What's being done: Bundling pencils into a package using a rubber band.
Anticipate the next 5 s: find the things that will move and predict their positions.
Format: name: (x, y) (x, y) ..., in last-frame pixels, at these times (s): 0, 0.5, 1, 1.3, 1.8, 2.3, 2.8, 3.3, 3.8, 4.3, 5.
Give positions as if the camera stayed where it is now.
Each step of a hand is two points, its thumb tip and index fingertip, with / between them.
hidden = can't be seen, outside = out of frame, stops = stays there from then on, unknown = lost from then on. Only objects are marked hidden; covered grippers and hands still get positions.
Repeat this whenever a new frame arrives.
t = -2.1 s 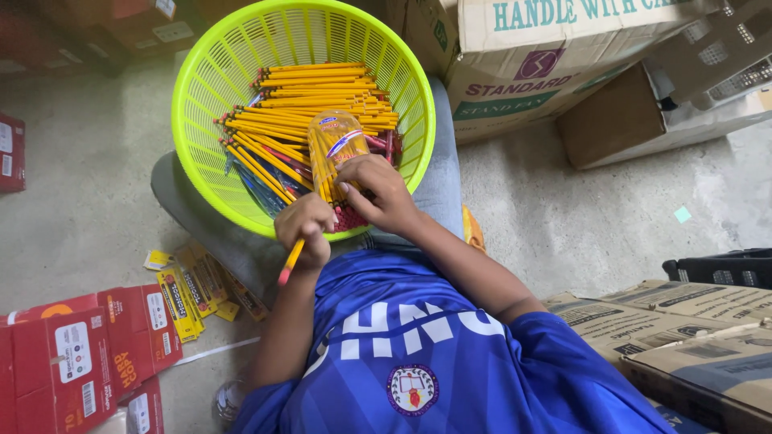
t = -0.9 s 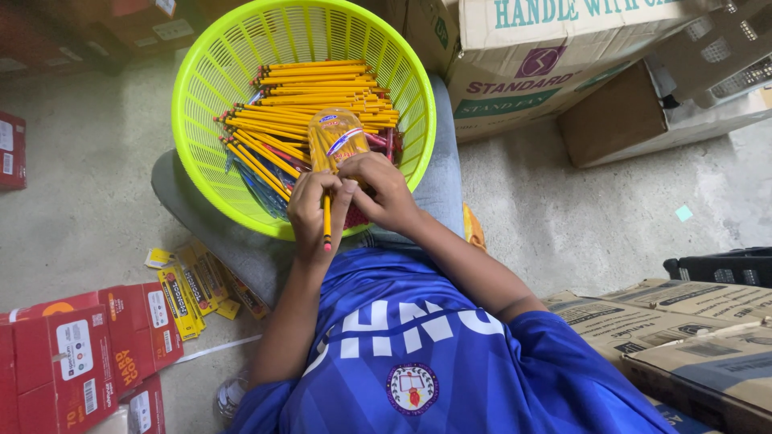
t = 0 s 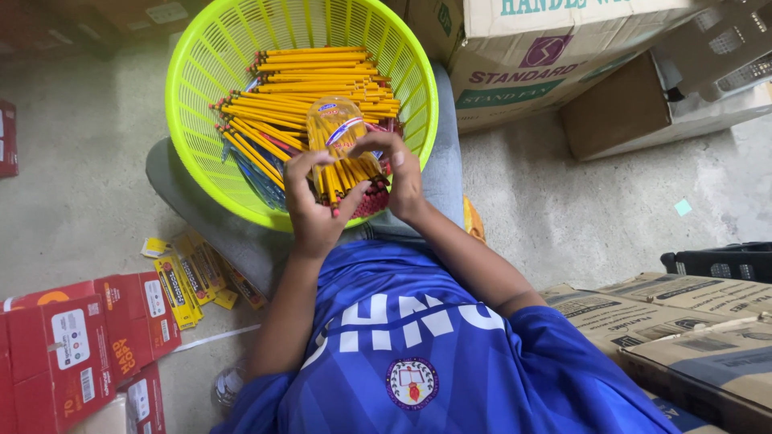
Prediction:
yellow pencil: hidden hidden hidden hidden hidden hidden hidden hidden (258, 101) (258, 48) (206, 58)
yellow pencil: hidden hidden hidden hidden hidden hidden hidden hidden hidden (385, 47) (377, 216)
left hand: (365, 184)/(323, 159) (379, 204)/(326, 141) (365, 187)/(350, 169) (368, 188)/(355, 161) (352, 181)/(347, 164) (347, 178)/(344, 164) (224, 108)/(235, 101) (233, 124)/(236, 118) (214, 91)/(225, 83) (231, 82)/(234, 60) (165, 65)/(157, 62)
right hand: (393, 160)/(361, 147) (410, 150)/(385, 143) (388, 174)/(382, 156) (387, 180)/(375, 162) (368, 177)/(356, 176) (364, 179)/(356, 171) (374, 161)/(360, 167) (332, 69)/(329, 59) (323, 98)/(331, 89) (360, 76)/(381, 42) (355, 206)/(349, 190)

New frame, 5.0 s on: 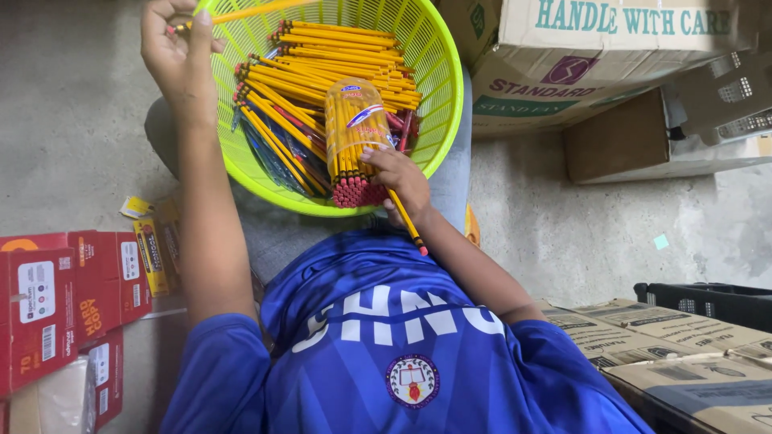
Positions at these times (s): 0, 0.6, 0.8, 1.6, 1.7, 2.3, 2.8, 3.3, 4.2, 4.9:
yellow pencil: (245, 13) (235, 40) (235, 80) (383, 185) (383, 174) hidden hidden hidden hidden hidden
yellow pencil: (402, 211) (384, 176) hidden hidden hidden hidden hidden hidden hidden hidden
yellow pencil: hidden hidden hidden hidden hidden hidden hidden hidden (259, 110) (257, 131)
left hand: (200, 13)/(191, 7) (184, 14)/(187, 11) (169, 92)/(190, 85) (410, 227)/(402, 208) (410, 213)/(404, 190) (398, 194)/(391, 183) (281, 152)/(279, 150) (285, 146)/(277, 147) (268, 120)/(235, 80) (243, 107)/(234, 89)
right hand: (383, 197)/(376, 180) (374, 189)/(374, 166) (372, 186)/(380, 158) (409, 180)/(426, 157) (410, 180)/(427, 155) (402, 177)/(412, 154) (393, 173)/(395, 155) (397, 157)/(397, 143) (354, 74)/(356, 68) (411, 91)/(416, 74)

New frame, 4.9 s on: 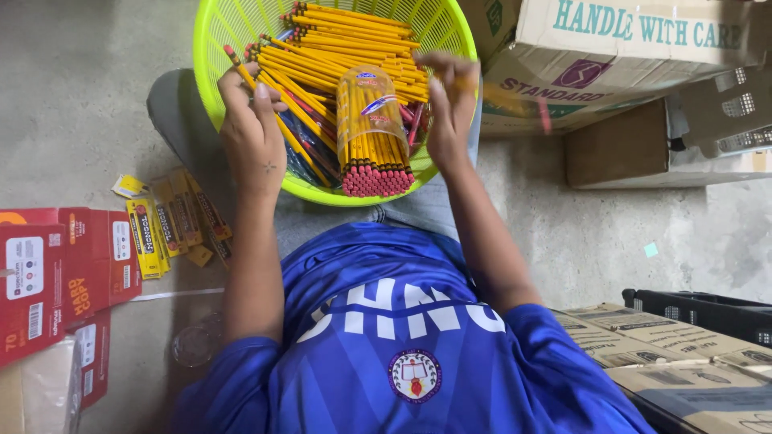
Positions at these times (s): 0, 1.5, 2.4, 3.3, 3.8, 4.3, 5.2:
yellow pencil: (273, 112) (286, 117) (377, 217) hidden hidden hidden hidden
yellow pencil: (480, 90) (417, 186) hidden hidden hidden hidden hidden
left hand: (260, 86)/(251, 66) (272, 89)/(267, 68) (363, 301)/(369, 253) (407, 189)/(409, 184) (349, 145)/(334, 118) (349, 135)/(338, 109) (281, 44)/(282, 35)
right hand: (433, 81)/(439, 65) (392, 155)/(402, 145) (415, 152)/(418, 153) (411, 151)/(415, 152) (415, 87)/(423, 69) (384, 53)/(380, 42) (418, 33)/(431, 14)

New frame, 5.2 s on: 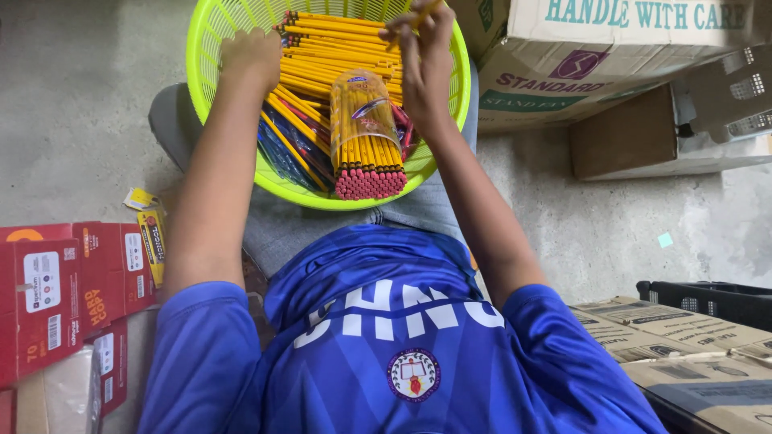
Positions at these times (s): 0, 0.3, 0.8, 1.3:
yellow pencil: (415, 22) (453, 170) (402, 215) (359, 189)
yellow pencil: hidden hidden (302, 61) (314, 91)
left hand: (273, 54)/(273, 45) (264, 56)/(266, 41) (261, 54)/(266, 49) (263, 119)/(247, 114)
right hand: (401, 36)/(413, 16) (419, 167)/(445, 152) (371, 188)/(379, 190) (347, 178)/(348, 147)

